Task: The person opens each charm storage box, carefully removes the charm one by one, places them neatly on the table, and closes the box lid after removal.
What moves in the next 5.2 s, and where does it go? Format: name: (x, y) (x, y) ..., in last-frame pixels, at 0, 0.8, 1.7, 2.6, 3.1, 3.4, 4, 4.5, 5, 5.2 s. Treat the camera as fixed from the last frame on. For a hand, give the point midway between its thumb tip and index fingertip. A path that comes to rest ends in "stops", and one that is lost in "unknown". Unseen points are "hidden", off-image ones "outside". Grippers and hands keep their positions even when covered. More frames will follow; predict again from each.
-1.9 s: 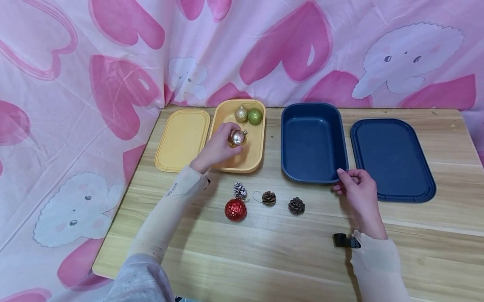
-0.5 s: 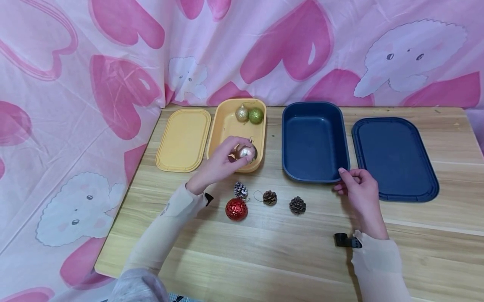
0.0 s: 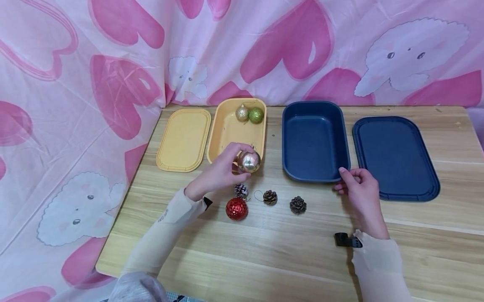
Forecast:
shiny rose-gold ball ornament: (250, 161) (254, 183) (256, 202) (259, 213) (260, 216) (260, 217) (260, 219) (261, 218) stops
left hand: (252, 165) (257, 187) (257, 207) (261, 216) (262, 219) (262, 220) (264, 222) (264, 221) stops

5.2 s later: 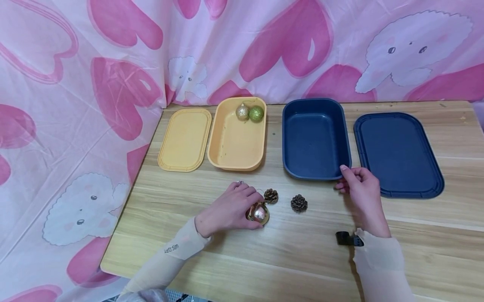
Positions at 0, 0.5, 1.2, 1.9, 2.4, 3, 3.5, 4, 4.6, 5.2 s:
left hand: (263, 217) (261, 205) (240, 162) (234, 119) (227, 91) (228, 91) (238, 102) (245, 111) stops

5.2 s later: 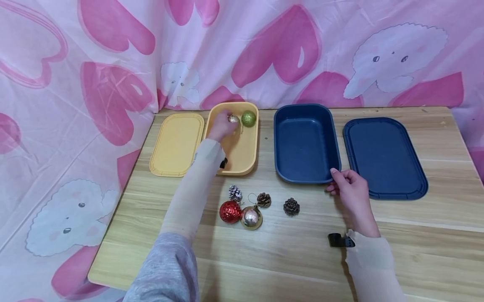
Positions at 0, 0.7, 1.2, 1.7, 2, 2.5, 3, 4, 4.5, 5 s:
gold glitter ball ornament: (233, 122) (232, 113) (234, 109) (235, 111) (238, 115) (241, 122) (249, 133) (256, 152) (260, 158) (264, 168)
left hand: (236, 118) (235, 111) (237, 107) (238, 107) (241, 112) (246, 119) (253, 130) (260, 150) (262, 158) (266, 169)

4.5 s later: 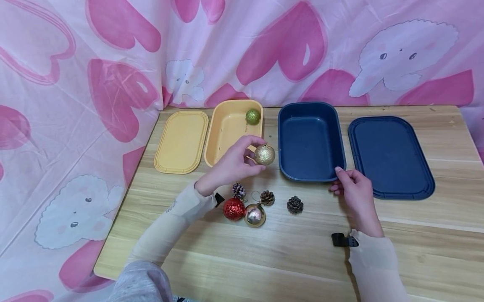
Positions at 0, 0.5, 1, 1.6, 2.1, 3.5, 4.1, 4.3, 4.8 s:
gold glitter ball ornament: (265, 155) (268, 165) (272, 178) (275, 187) (278, 199) (278, 216) stops
left hand: (266, 156) (271, 167) (274, 180) (278, 188) (281, 199) (282, 216) stops

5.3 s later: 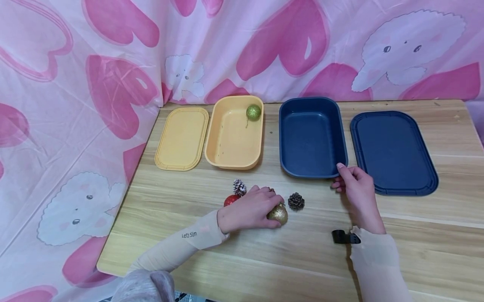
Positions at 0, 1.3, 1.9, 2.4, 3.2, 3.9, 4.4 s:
left hand: (282, 218) (282, 216) (278, 206) (266, 184) (250, 143) (246, 109) (249, 105)

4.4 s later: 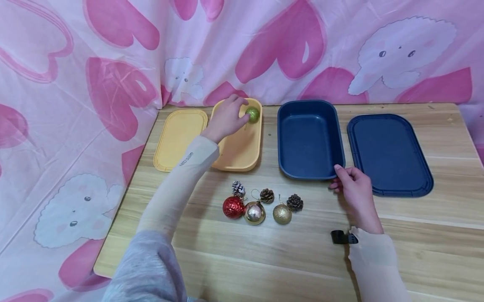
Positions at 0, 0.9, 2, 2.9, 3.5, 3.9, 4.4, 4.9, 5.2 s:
green glitter ball ornament: (252, 115) (253, 116) (254, 123) (250, 127) (249, 127) (248, 126) (244, 122) (240, 119) (239, 117)
left hand: (248, 108) (254, 115) (256, 124) (251, 128) (251, 128) (249, 127) (244, 122) (241, 119) (240, 117)

